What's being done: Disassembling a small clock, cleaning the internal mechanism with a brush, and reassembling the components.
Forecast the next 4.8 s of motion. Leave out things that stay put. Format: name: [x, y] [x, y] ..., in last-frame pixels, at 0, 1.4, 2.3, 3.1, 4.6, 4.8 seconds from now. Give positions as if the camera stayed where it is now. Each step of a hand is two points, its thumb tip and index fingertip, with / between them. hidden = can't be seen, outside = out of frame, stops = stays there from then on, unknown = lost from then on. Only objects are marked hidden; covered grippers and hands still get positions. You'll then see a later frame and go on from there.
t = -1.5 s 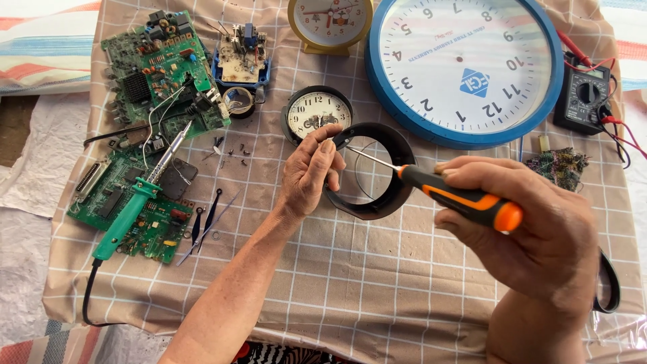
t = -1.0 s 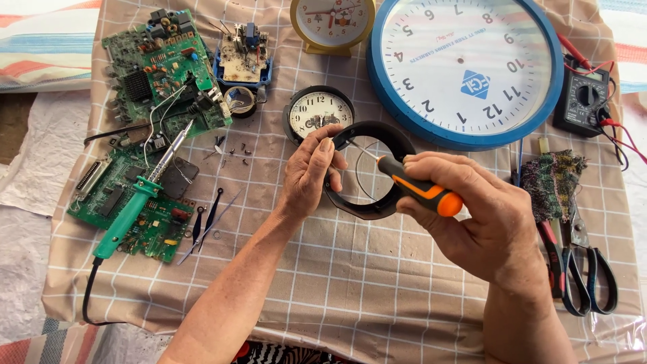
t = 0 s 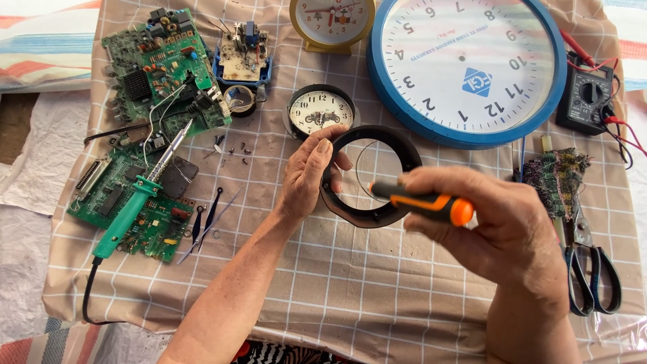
orange and black screwdriver: [412, 200] [405, 229] [404, 222] [395, 218] [411, 211] [448, 201]
left hand: [324, 143]/[345, 129] [341, 158]/[356, 139] [341, 160]/[354, 138] stops
right hand: [408, 229]/[409, 182] [405, 260]/[394, 221] [402, 250]/[393, 214] [379, 245]/[396, 207] [400, 240]/[410, 204] [442, 216]/[461, 196]

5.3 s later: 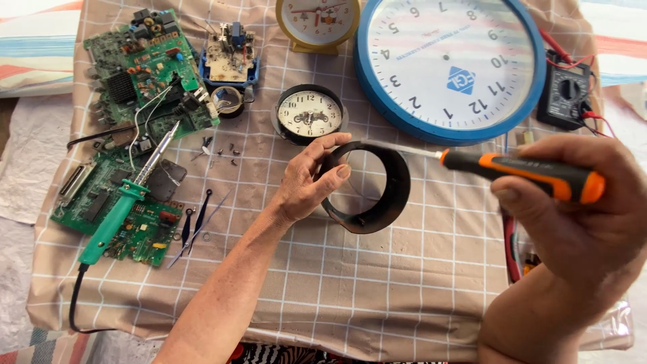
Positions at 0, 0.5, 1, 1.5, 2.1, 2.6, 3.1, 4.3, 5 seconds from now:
black ring-shaped clock casing: [364, 187] [367, 187] [363, 184] [364, 181] [369, 177] [350, 157] [375, 170] [365, 170] [363, 172]
orange and black screwdriver: [490, 167] [445, 184] stops
dark multicoloured knitted cloth: [536, 180] [536, 180] [570, 188] outside [591, 233] [396, 162] [341, 189] [377, 157] [383, 167]
left hand: [345, 171]/[349, 140] [349, 168]/[352, 143] [340, 163]/[342, 141] [339, 164]/[342, 140] [338, 160]/[338, 133] [312, 134]/[321, 116] [341, 145]/[346, 121] [343, 145]/[344, 126] [341, 150]/[342, 127]
right hand: [498, 181]/[535, 152] [450, 193]/[466, 178] [524, 184]/[527, 179] [530, 196]/[547, 189] [504, 208]/[518, 188] [389, 153]/[386, 131] [351, 173]/[344, 155] [383, 149]/[379, 140] [381, 162]/[387, 164]

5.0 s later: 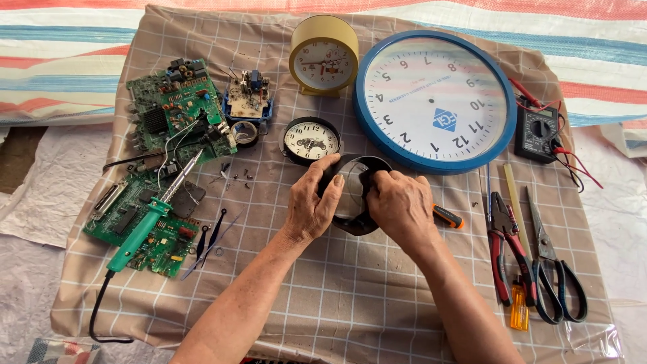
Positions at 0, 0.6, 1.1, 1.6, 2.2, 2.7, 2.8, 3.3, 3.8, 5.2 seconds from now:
black ring-shaped clock casing: [357, 194] [357, 187] [360, 188] [365, 191] [376, 200] [371, 195] [371, 195] [368, 200] [373, 207] [364, 198]
dark multicoloured knitted cloth: [368, 184] [366, 196] [367, 198] hidden hidden hidden hidden [350, 194] [355, 194] [379, 179]
left hand: [338, 175]/[339, 157] [337, 175]/[334, 154] [343, 179]/[340, 156] [342, 182]/[347, 159] [352, 184]/[358, 164] [340, 174]/[349, 159] [340, 173]/[349, 158] [338, 171]/[348, 161] [346, 180]/[356, 169] [347, 177]/[347, 162]
right hand: [374, 187]/[379, 189] [373, 196]/[374, 194] [377, 195]/[381, 201] [347, 223]/[339, 217] [354, 219]/[343, 216] [350, 223]/[344, 209] [346, 219]/[343, 206] [358, 195]/[353, 176] [356, 192]/[356, 178] [381, 183]/[383, 170]

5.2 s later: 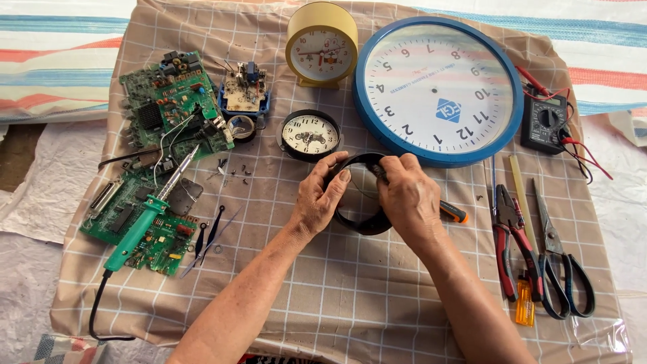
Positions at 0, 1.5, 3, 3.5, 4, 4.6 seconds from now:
dark multicoloured knitted cloth: [379, 174] [412, 173] [359, 196] [357, 194] [360, 192] [348, 200]
left hand: [345, 171]/[346, 156] [358, 183]/[341, 164] [358, 191]/[356, 183] [356, 187]/[355, 179] [353, 187]/[352, 184] [334, 182]/[333, 179]
right hand: [381, 177]/[383, 164] [405, 166]/[413, 157] [370, 184]/[365, 180] [369, 178]/[365, 156] [361, 181]/[364, 168] [354, 184]/[349, 173]

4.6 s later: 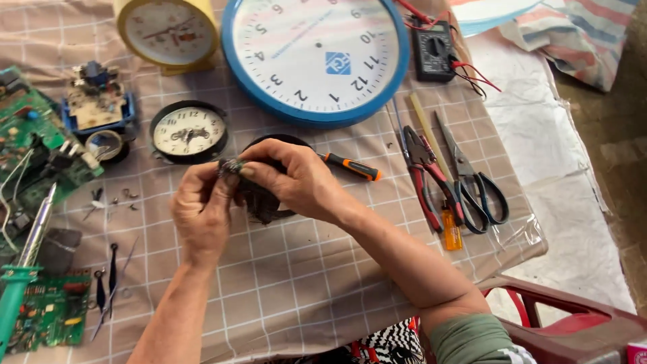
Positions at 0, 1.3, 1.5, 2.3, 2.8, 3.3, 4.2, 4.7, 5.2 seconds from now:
black ring-shaped clock casing: [276, 174] [276, 174] [276, 174] [295, 180] [301, 189] [302, 202] [295, 204] [291, 204] [296, 210]
dark multicoloured knitted cloth: [250, 188] [306, 271] [326, 271] [325, 273] [341, 266] [272, 214] hidden hidden [303, 233]
left hand: [231, 173]/[230, 170] [215, 180]/[201, 174] [226, 179]/[205, 171] [257, 190]/[259, 172] [267, 182]/[263, 163] [259, 188]/[267, 168] [260, 183]/[269, 166] [258, 183]/[266, 166] [270, 202]/[271, 175]
right hand: [245, 171]/[237, 160] [304, 281]/[303, 257] [326, 280]/[326, 256] [326, 280]/[329, 258] [335, 277]/[341, 255] [269, 221]/[263, 200] [286, 193]/[269, 174] [333, 211]/[334, 207] [303, 240]/[309, 234]

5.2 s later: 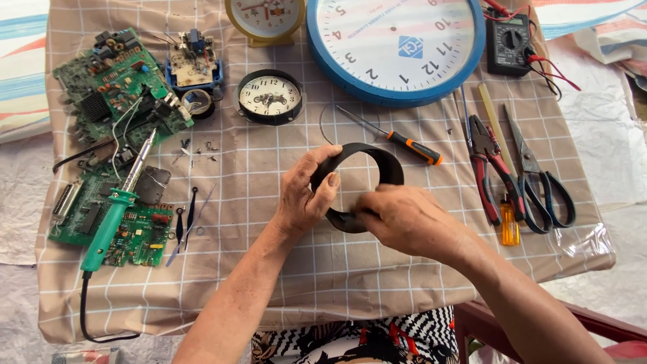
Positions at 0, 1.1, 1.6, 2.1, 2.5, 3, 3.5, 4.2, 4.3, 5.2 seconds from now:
black ring-shaped clock casing: [358, 187] [357, 188] [362, 189] [361, 190] [359, 189] [320, 152] [298, 182] [297, 174] [289, 176] [362, 170]
dark multicoloured knitted cloth: [359, 212] [366, 193] [363, 212] [365, 203] [385, 181] [467, 181] [289, 194] [273, 209] [283, 220] [418, 139]
left hand: [334, 177]/[338, 152] [335, 175]/[340, 152] [339, 178]/[344, 154] [339, 175]/[343, 152] [337, 174]/[342, 152] [314, 160]/[319, 138] [326, 165]/[333, 173] [335, 168]/[325, 167] [328, 163]/[327, 168] [328, 168]/[329, 145]
right hand: [359, 219]/[364, 214] [370, 205]/[368, 201] [365, 222]/[366, 223] [379, 208]/[375, 221] [393, 186]/[394, 188] [462, 190]/[473, 162] [293, 210]/[298, 186] [281, 224]/[281, 202] [292, 235]/[294, 214] [425, 141]/[428, 137]

